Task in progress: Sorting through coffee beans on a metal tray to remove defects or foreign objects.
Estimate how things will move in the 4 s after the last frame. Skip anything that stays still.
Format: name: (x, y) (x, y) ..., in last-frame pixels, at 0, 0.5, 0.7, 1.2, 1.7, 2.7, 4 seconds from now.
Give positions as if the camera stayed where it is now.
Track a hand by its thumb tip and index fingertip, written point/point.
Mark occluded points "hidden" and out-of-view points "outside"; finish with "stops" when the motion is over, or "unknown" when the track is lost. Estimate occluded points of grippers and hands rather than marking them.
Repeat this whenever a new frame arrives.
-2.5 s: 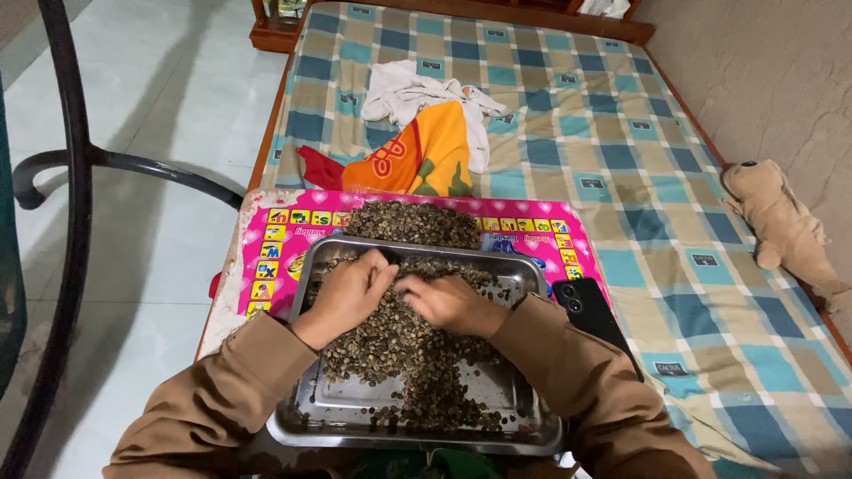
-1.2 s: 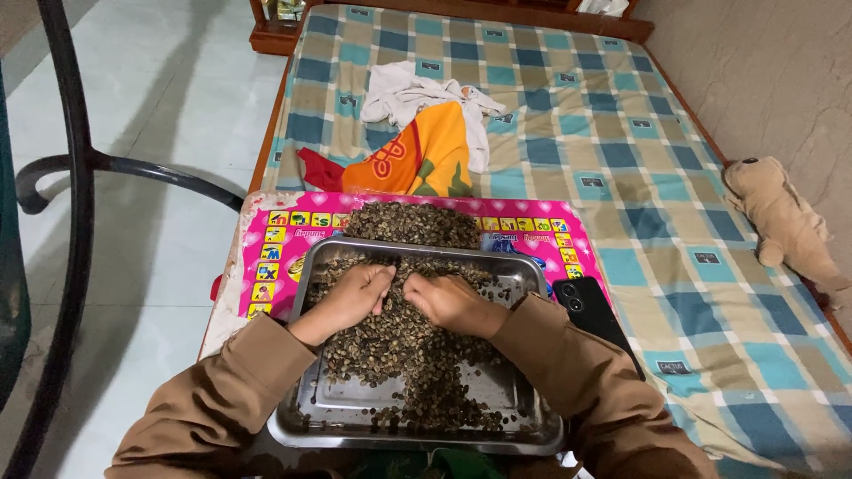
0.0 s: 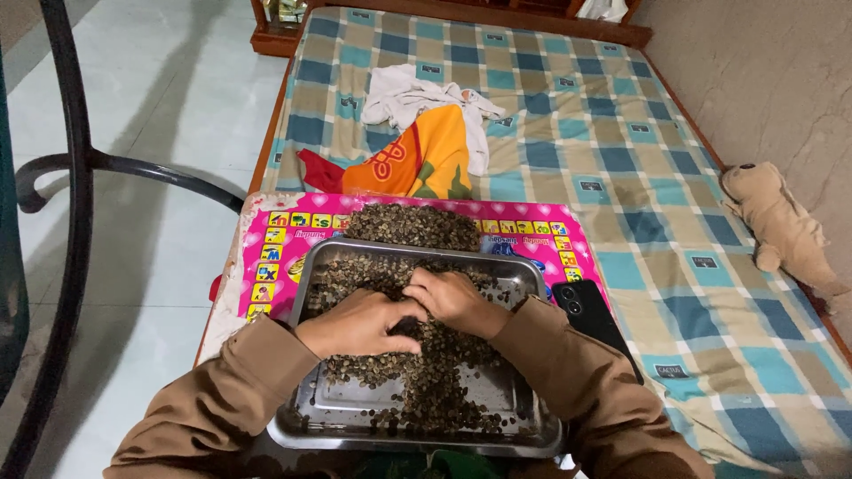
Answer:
left hand: (415, 342)/(410, 326) (407, 294)/(395, 307) (397, 270)/(397, 288) (410, 216)/(411, 220) (414, 279)/(419, 279) (412, 288)/(413, 288) (412, 289)/(414, 288)
right hand: (410, 292)/(419, 293) (413, 286)/(412, 286) (412, 289)/(407, 288) (420, 219)/(415, 221) (435, 275)/(435, 279) (438, 283)/(436, 284) (438, 283)/(437, 287)

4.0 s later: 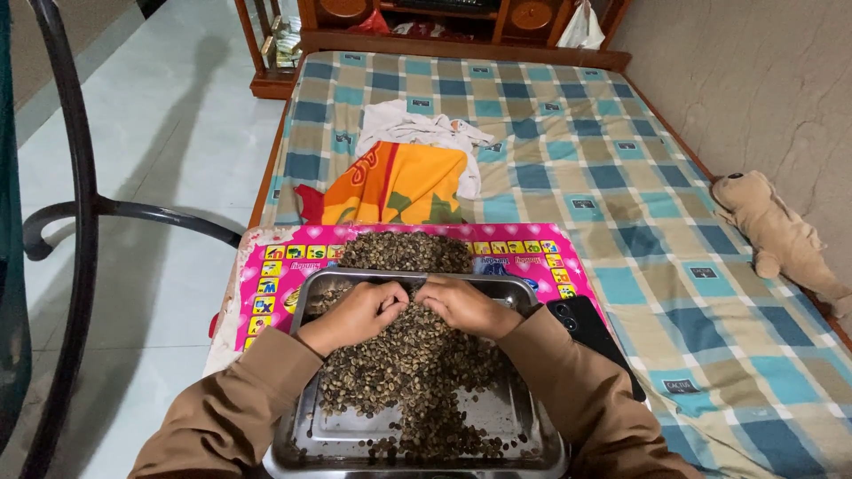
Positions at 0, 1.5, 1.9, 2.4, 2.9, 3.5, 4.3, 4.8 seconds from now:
left hand: (397, 309)/(399, 308) (403, 330)/(406, 317) (403, 321)/(401, 321) (394, 295)/(400, 289) (401, 308)/(400, 309) (402, 322)/(399, 317) (397, 305)/(396, 309) (395, 289)/(397, 303)
right hand: (424, 301)/(423, 305) (429, 287)/(426, 300) (423, 340)/(417, 328) (435, 290)/(415, 292) (417, 318)/(417, 318) (430, 296)/(414, 303) (421, 311)/(423, 310) (427, 345)/(417, 324)

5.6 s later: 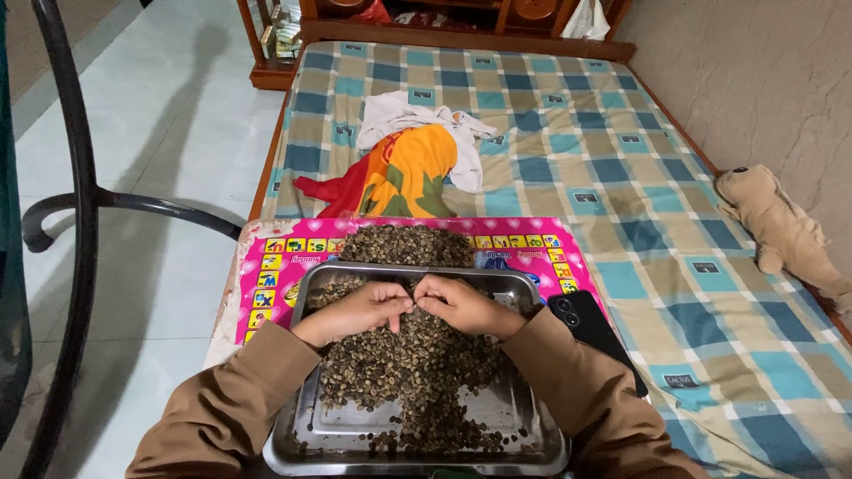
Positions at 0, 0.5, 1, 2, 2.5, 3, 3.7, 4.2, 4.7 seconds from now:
left hand: (409, 302)/(409, 312) (410, 341)/(403, 330) (410, 326)/(404, 319) (408, 355)/(408, 326) (417, 318)/(404, 327) (419, 326)/(406, 336) (414, 343)/(404, 336) (400, 292)/(402, 298) (408, 301)/(395, 318)
right hand: (422, 303)/(417, 301) (428, 317)/(424, 310) (424, 308)/(420, 304) (421, 304)/(419, 310) (422, 346)/(422, 336) (438, 278)/(429, 273) (439, 268)/(430, 273) (418, 311)/(412, 305) (419, 315)/(415, 316)

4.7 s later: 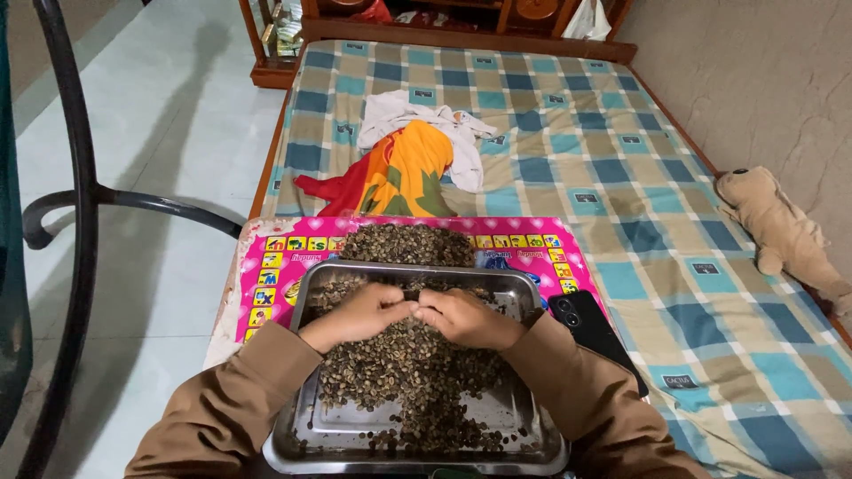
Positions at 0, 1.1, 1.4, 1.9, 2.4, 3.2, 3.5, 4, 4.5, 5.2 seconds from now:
left hand: (409, 300)/(395, 317) (406, 298)/(395, 300) (406, 314)/(401, 307) (404, 333)/(393, 334) (407, 345)/(399, 334) (397, 281)/(388, 294) (409, 335)/(393, 312) (388, 275)/(399, 282) (409, 324)/(396, 305) (397, 279)/(406, 294)
right hand: (419, 314)/(415, 315) (419, 337)/(412, 309) (431, 305)/(415, 298) (435, 282)/(427, 276) (434, 282)/(428, 278) (433, 298)/(431, 298) (451, 275)/(432, 273) (426, 325)/(425, 310) (443, 281)/(430, 276) (427, 312)/(424, 306)

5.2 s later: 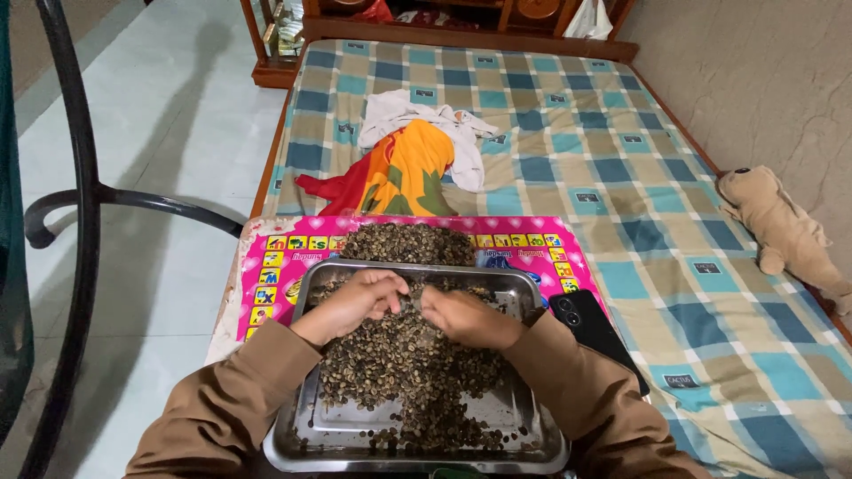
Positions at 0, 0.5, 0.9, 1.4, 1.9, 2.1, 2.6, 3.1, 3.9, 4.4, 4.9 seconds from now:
pile of coffee beans: (406, 354) (406, 354) (406, 354) (406, 354) (406, 354) (406, 354) (406, 354) (406, 354) (406, 354) (408, 318) (399, 314)
left hand: (397, 278)/(406, 293) (412, 347)/(409, 323) (409, 301)/(401, 311) (419, 324)/(406, 322) (410, 324)/(398, 331) (401, 296)/(400, 312) (406, 292)/(398, 306) (408, 332)/(395, 333) (391, 225)/(388, 230) (387, 328)/(362, 282) (329, 403)/(328, 328)
right hand: (427, 311)/(424, 305) (444, 270)/(436, 266) (419, 342)/(415, 319) (429, 290)/(428, 288) (452, 257)/(447, 277) (432, 280)/(439, 300) (426, 329)/(430, 329) (436, 276)/(426, 276) (424, 229)/(419, 227) (473, 313)/(489, 278) (503, 394)/(489, 315)

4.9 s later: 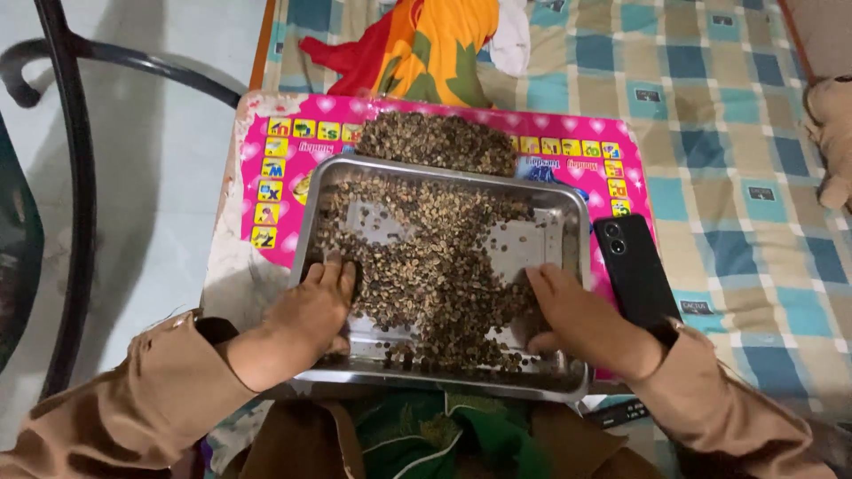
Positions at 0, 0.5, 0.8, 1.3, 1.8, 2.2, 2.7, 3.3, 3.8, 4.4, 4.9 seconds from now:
pile of coffee beans: (429, 266) (440, 255) (443, 248) (433, 229) (459, 247) (489, 295) stops
left hand: (346, 345)/(346, 268) (412, 288)/(428, 262) (376, 262)/(389, 242) (352, 271)/(359, 246) (361, 214)/(364, 210) (389, 209)/(411, 198) (449, 239)/(445, 226) (442, 214)/(437, 226) (432, 273)/(424, 267) (421, 220)/(426, 224) (433, 281)/(423, 262)
right hand: (529, 351)/(523, 268) (470, 324)/(451, 257) (468, 324)/(434, 301) (414, 275)/(400, 269) (488, 204)/(479, 201) (466, 255)/(472, 251) (477, 259)/(479, 247) (483, 221)/(467, 225) (463, 258)/(461, 252) (466, 245)/(458, 232) (476, 223)/(474, 230)

